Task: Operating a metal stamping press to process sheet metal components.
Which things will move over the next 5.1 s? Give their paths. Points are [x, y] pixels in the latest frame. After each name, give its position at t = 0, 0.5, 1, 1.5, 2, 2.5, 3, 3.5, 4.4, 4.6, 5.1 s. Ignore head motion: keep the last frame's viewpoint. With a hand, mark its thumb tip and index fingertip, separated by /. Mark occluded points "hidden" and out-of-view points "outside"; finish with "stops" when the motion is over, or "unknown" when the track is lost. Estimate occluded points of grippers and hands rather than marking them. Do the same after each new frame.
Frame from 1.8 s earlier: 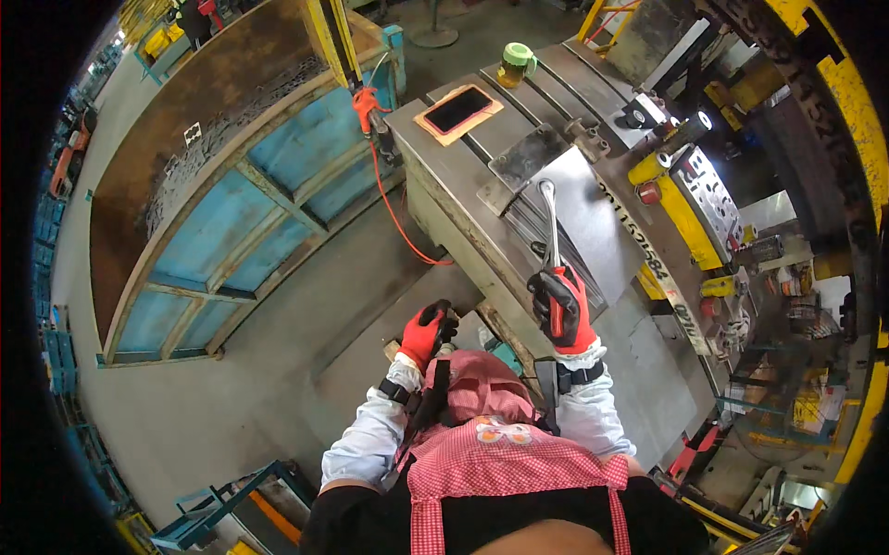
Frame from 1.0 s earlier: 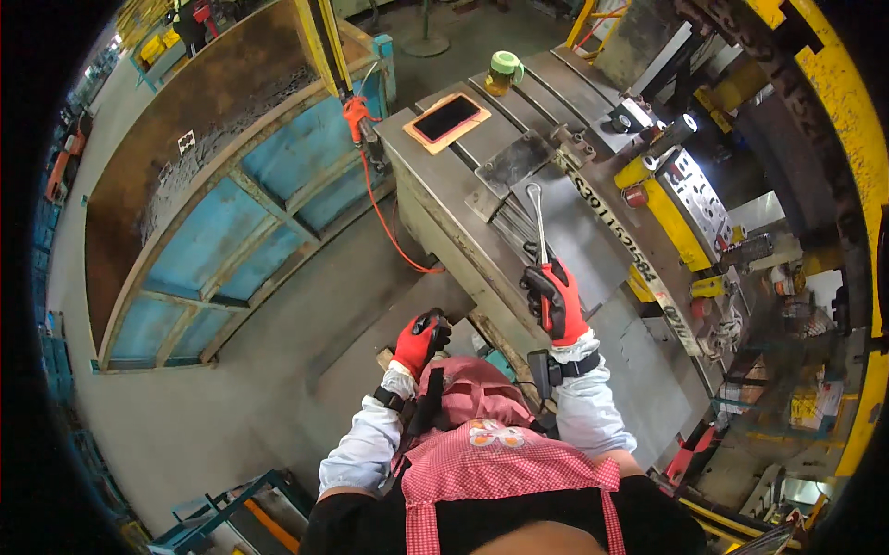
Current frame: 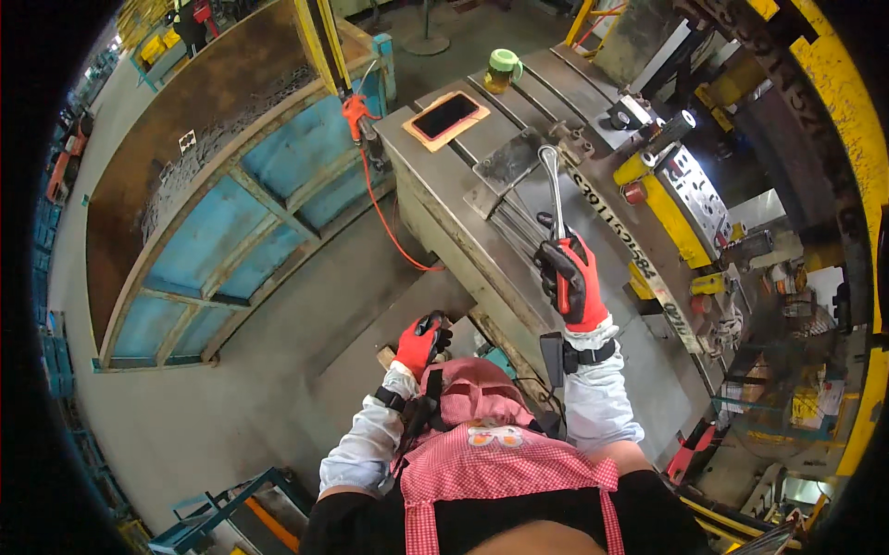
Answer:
ratchet wrench with red handle: [560, 226] [548, 247] [552, 243] [545, 252] [539, 234] [601, 273] [618, 350] [611, 320] [593, 347] [582, 353] [625, 257]
rectangular metal sheet: [576, 233] [576, 233] [576, 233] [576, 233] [576, 233] [576, 233] [586, 247] [573, 264] [533, 276] [524, 272] [538, 181]
left hand: [438, 321]/[440, 317] [432, 321]/[436, 315] [440, 318]/[443, 313] [453, 313]/[455, 308] [448, 319]/[451, 314] [553, 288]/[546, 287] [538, 258]/[541, 271] [521, 263]/[538, 271] [497, 271]/[516, 257] [497, 267]/[521, 258] [508, 177]/[521, 190]
right hand: [554, 242]/[547, 235] [541, 263]/[537, 255] [544, 261]/[542, 242] [536, 264]/[533, 249] [532, 253]/[529, 233] [590, 293]/[589, 276] [604, 364]/[609, 347] [594, 330]/[606, 318] [579, 360]/[598, 341] [574, 363]/[593, 344] [605, 273]/[625, 247]

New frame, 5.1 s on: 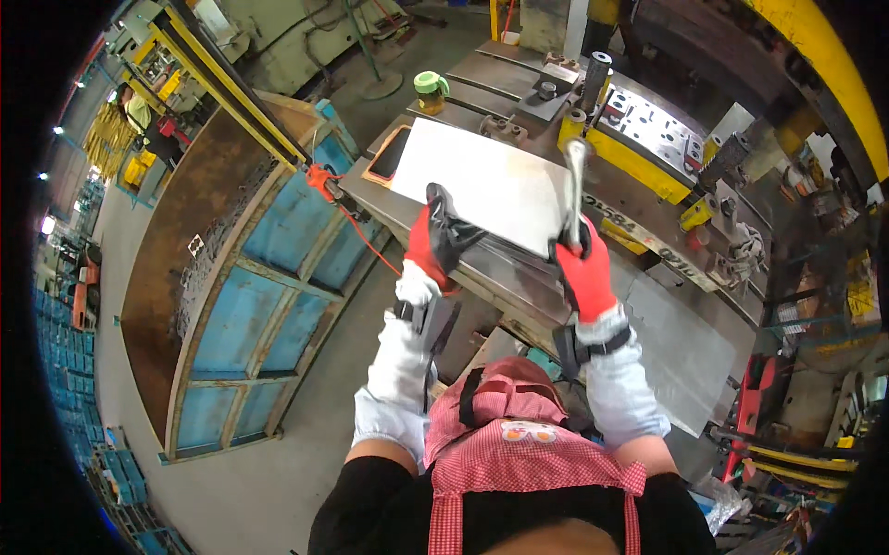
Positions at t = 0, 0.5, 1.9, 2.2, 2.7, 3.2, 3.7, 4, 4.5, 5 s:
ratchet wrench with red handle: [574, 222] [572, 261] [479, 239] [491, 236] [488, 237] [498, 223] [476, 227] [477, 236] [476, 207] [484, 242]
left hand: [436, 193]/[460, 199] [438, 287]/[451, 294] [433, 343]/[444, 341] [436, 342]/[448, 339] [442, 333]/[452, 330] [446, 332]/[455, 329] [456, 252]/[467, 237] [470, 231]/[479, 224] [468, 213]/[471, 196] [481, 246]/[488, 239]
right hand: [559, 245]/[571, 212] [563, 281]/[568, 254] [473, 258]/[473, 243] [484, 258]/[487, 238] [481, 258]/[482, 234] [485, 247]/[491, 219] [469, 251]/[468, 242] [472, 252]/[471, 249] [474, 238]/[471, 219] [487, 242]/[478, 252]

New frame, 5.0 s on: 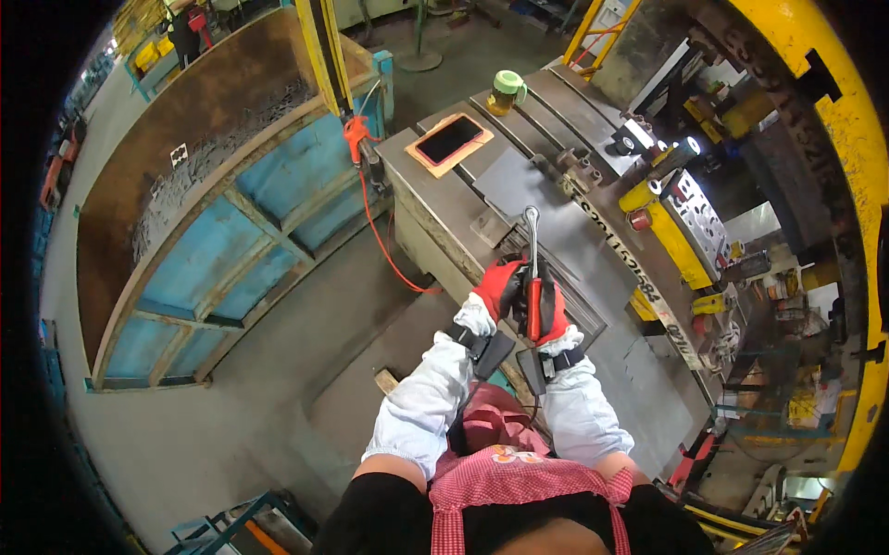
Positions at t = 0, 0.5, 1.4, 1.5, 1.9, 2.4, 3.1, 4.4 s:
ratchet wrench with red handle: [533, 272] [549, 251] [512, 249] [511, 251] [518, 242] [548, 272] [580, 298] [586, 321]
left hand: [530, 275]/[536, 269] [543, 242]/[548, 245] [503, 237]/[514, 238] [499, 239]/[508, 239] [503, 232]/[512, 227] [540, 261]/[547, 258] [572, 288]/[575, 276] [578, 321]/[585, 310]
right hand: [537, 273]/[524, 279] [554, 254]/[536, 264] [514, 252]/[502, 256] [514, 250]/[502, 254] [514, 249]/[504, 256] [554, 274]/[539, 281] [585, 312]/[569, 313] [584, 330]/[574, 329]

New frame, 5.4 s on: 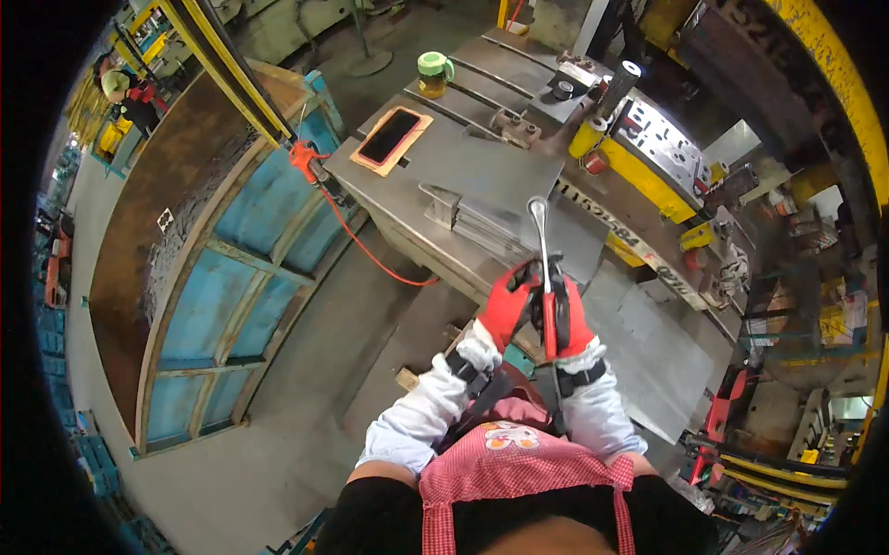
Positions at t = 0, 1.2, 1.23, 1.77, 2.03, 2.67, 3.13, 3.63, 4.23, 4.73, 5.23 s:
ratchet wrench with red handle: [546, 277] [517, 277] [520, 277] [524, 279] [491, 257] [430, 207] [433, 217] [440, 228] [459, 217] [436, 230] [445, 233]
left hand: [537, 277]/[541, 260] [512, 279]/[517, 264] [513, 278]/[518, 263] [515, 283]/[519, 267] [480, 263]/[479, 243] [415, 206]/[423, 199] [423, 212]/[433, 202] [432, 226]/[429, 207] [447, 222]/[450, 204] [422, 229]/[429, 220] [437, 242]/[435, 221]
right hand: [544, 281]/[533, 285] [520, 277]/[507, 285] [519, 277]/[507, 285] [520, 285]/[511, 286] [497, 252]/[488, 271] [429, 210]/[423, 216] [432, 225]/[427, 221] [440, 231]/[436, 232] [450, 230]/[445, 232] [436, 231]/[424, 237] [435, 234]/[427, 239]

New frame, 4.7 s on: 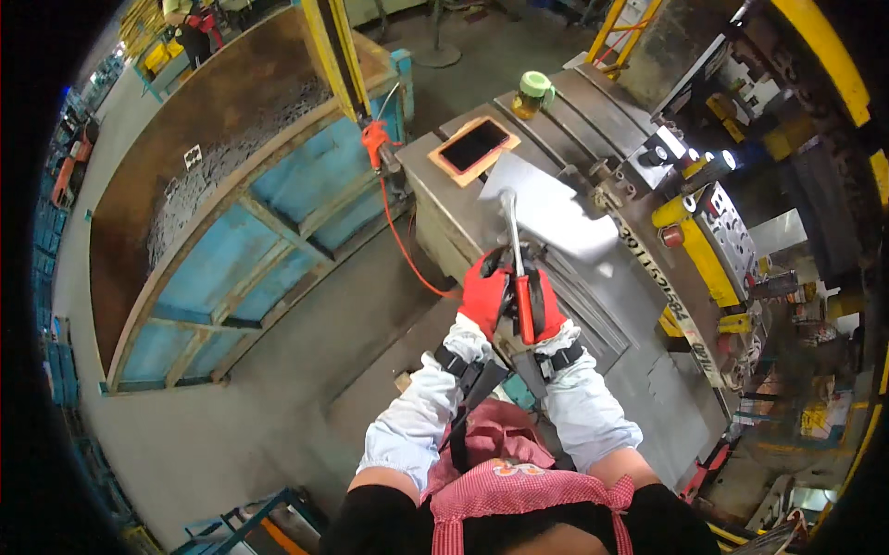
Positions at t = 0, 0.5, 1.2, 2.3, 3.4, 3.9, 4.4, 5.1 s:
ratchet wrench with red handle: [518, 265] [527, 271] [536, 252] [631, 386] [576, 342] [582, 351] [592, 355] [594, 348]
rectangular metal sheet: [549, 207] [549, 207] [549, 207] [534, 244] [529, 249] [530, 241] [537, 245] [534, 236]
left hand: [503, 260]/[510, 251] [514, 276]/[515, 254] [520, 260]/[521, 235] [470, 285]/[469, 273] [472, 293]/[479, 272] [479, 294]/[476, 260] [468, 277]/[480, 259] [466, 272]/[476, 270]
right hand: [521, 268]/[506, 270] [523, 272]/[512, 274] [534, 259]/[524, 267] [610, 404]/[615, 376] [566, 376]/[564, 342] [567, 381]/[566, 353] stops

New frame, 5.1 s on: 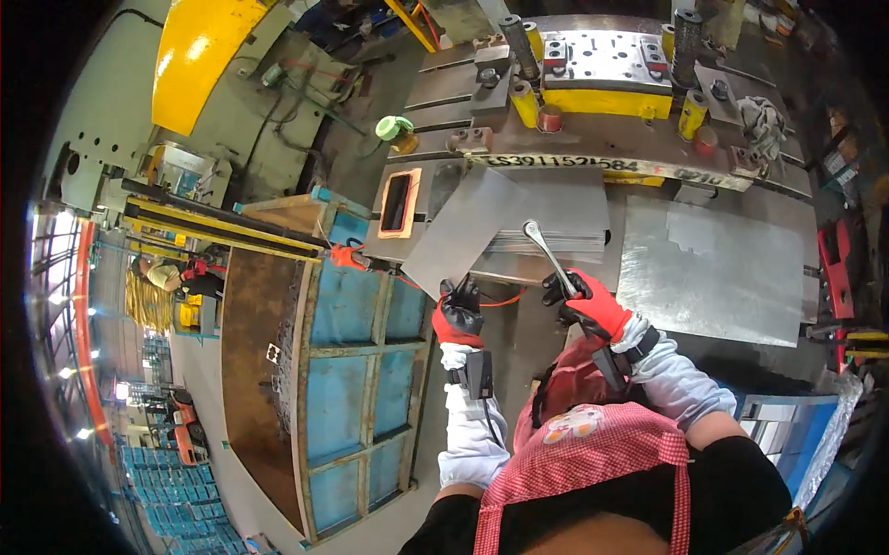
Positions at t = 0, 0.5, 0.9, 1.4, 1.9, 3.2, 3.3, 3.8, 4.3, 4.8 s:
ratchet wrench with red handle: [560, 272] [603, 257] [679, 277] stops
rectangular metal sheet: [460, 230] [453, 237] [459, 233] [465, 230] [472, 251] [652, 279] [650, 279] [629, 285] [532, 304] [499, 222]
left hand: [442, 294]/[450, 286] [439, 287]/[425, 276] [431, 277]/[435, 264] [448, 287]/[443, 276] [496, 318]/[497, 303] [583, 332]/[608, 355] [573, 335]/[596, 352] [553, 340]/[587, 333] [467, 338]/[474, 321] [433, 225]/[431, 222]
right hand: [562, 312]/[547, 288] [603, 277]/[599, 254] [675, 286]/[683, 261] [519, 269]/[509, 261] [495, 284]/[494, 277] [645, 285]/[664, 252] [643, 289]/[666, 255] [624, 315]/[631, 283] [616, 289]/[601, 283] [576, 242]/[562, 251]

